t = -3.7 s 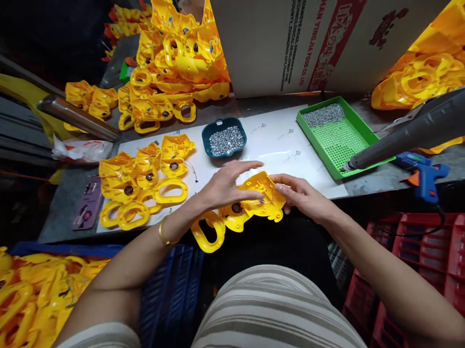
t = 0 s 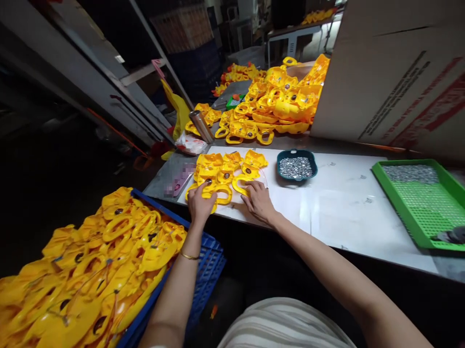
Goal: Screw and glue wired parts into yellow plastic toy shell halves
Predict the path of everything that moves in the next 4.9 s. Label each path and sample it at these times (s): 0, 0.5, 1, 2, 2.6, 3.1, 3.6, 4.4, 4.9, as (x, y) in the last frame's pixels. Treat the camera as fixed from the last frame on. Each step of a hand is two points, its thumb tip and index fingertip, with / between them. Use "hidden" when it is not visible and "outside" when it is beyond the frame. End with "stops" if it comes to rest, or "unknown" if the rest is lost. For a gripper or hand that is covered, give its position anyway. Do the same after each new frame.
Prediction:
yellow plastic toy shell half: (248, 171) (348, 190) (364, 217) (374, 216) (378, 214) (371, 219) (365, 217) (362, 221) (358, 221)
yellow plastic toy shell half: (208, 179) (268, 183) (316, 203) stops
left hand: (214, 192)/(206, 182) (266, 200)/(259, 186) (313, 221)/(303, 199) (392, 215)/(381, 219) (402, 227)/(384, 218) (373, 219)/(366, 212) (361, 228)/(365, 201) (359, 231)/(358, 200) (355, 229)/(351, 199)
right hand: (241, 196)/(243, 191) (368, 271)/(358, 253) (379, 277)/(368, 252) (384, 237)/(391, 230) (384, 233)/(388, 220) (381, 227)/(379, 220) (363, 219)/(362, 216) (367, 222)/(362, 228) (434, 262)/(426, 254)

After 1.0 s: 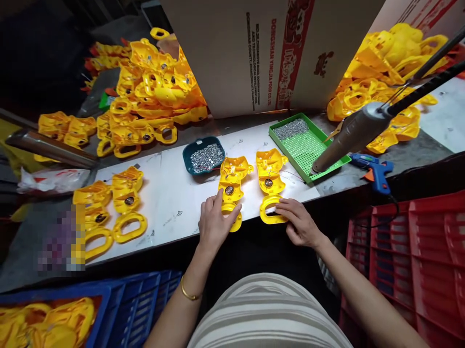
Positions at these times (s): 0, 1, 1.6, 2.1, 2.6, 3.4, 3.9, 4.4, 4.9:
left hand: (236, 207)/(222, 191) (276, 177)/(274, 182) (279, 186)/(273, 182) (268, 186)/(266, 181) (268, 195)/(264, 172) (268, 197)/(261, 172) (266, 197)/(256, 173) (270, 204)/(258, 174) (267, 211)/(257, 181)
right hand: (289, 225)/(275, 213) (280, 195)/(280, 189) (277, 193)/(276, 182) (277, 188)/(275, 183) (269, 186)/(269, 183) (272, 187)/(273, 192) (311, 196)/(309, 192) (303, 189)/(304, 187) (273, 198)/(273, 196)

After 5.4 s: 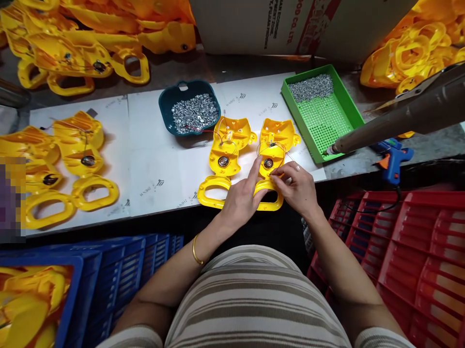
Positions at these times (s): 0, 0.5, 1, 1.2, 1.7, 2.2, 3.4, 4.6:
yellow plastic toy shell half: (272, 162) (272, 161) (279, 153) stops
yellow plastic toy shell half: (225, 161) (225, 161) (226, 164) (232, 168) (233, 171) (235, 171) stops
left hand: (265, 190)/(261, 156) (267, 187)/(264, 157) (218, 190)/(214, 176) (228, 198)/(226, 186) (226, 198)/(227, 187) (228, 183)/(223, 170) (226, 178)/(218, 160) (228, 178)/(223, 156)
right hand: (273, 175)/(272, 176) (274, 191)/(270, 177) (286, 177)/(284, 164) (246, 166)/(247, 159) (235, 155)/(241, 147) (229, 156)/(235, 165) (241, 175)/(239, 170) (239, 174)/(240, 175)

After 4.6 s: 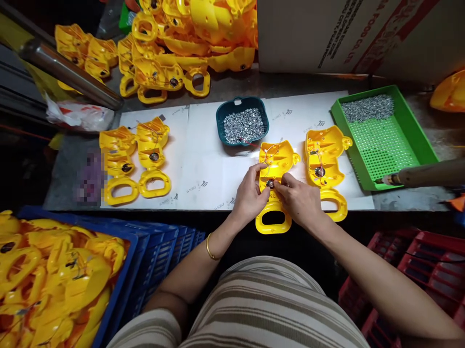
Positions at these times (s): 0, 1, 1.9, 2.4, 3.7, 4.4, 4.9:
left hand: (265, 189)/(265, 168) (264, 141)/(264, 151) (281, 172)/(285, 167) (280, 175)/(283, 173) (266, 211)/(264, 206) stops
right hand: (276, 187)/(276, 187) (269, 199)/(266, 197) (298, 180)/(292, 173) (300, 178)/(295, 174) (272, 209)/(268, 200) (279, 210)/(271, 203) (282, 220)/(272, 206)

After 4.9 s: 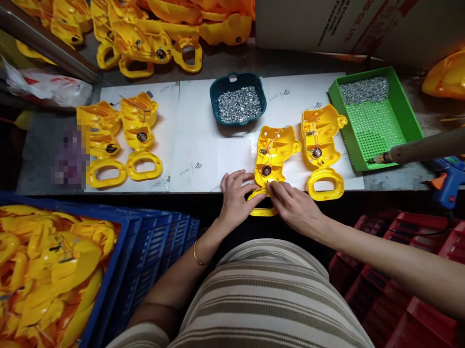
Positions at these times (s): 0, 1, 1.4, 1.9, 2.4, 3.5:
left hand: (263, 195)/(261, 190) (263, 194)/(260, 190) (264, 193)/(258, 189) (261, 162)/(261, 159) (278, 154)/(275, 124) (271, 166)/(276, 147)
right hand: (277, 199)/(268, 187) (283, 196)/(270, 185) (283, 165)/(275, 159) (271, 152)/(269, 151) (282, 146)/(276, 136) (287, 144)/(289, 146)

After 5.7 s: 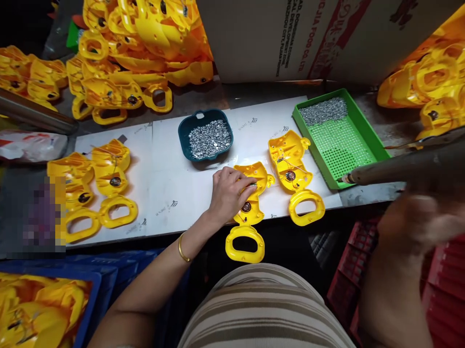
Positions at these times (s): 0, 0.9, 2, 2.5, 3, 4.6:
yellow plastic toy shell half: (248, 208) (250, 207) (250, 208) (249, 208) (249, 208) (232, 208)
grey electric screwdriver: (418, 166) outside outside (351, 143) (334, 141) (449, 118)
left hand: (255, 185)/(256, 181) (256, 183)/(256, 180) (257, 185)/(257, 181) (257, 185)/(259, 184) (258, 185)/(259, 183) (245, 186)/(246, 188)
right hand: (404, 191)/(446, 147) (464, 99)/(451, 100) outside/(450, 91) (280, 172)/(276, 149) (270, 166)/(264, 152) (333, 147)/(333, 121)

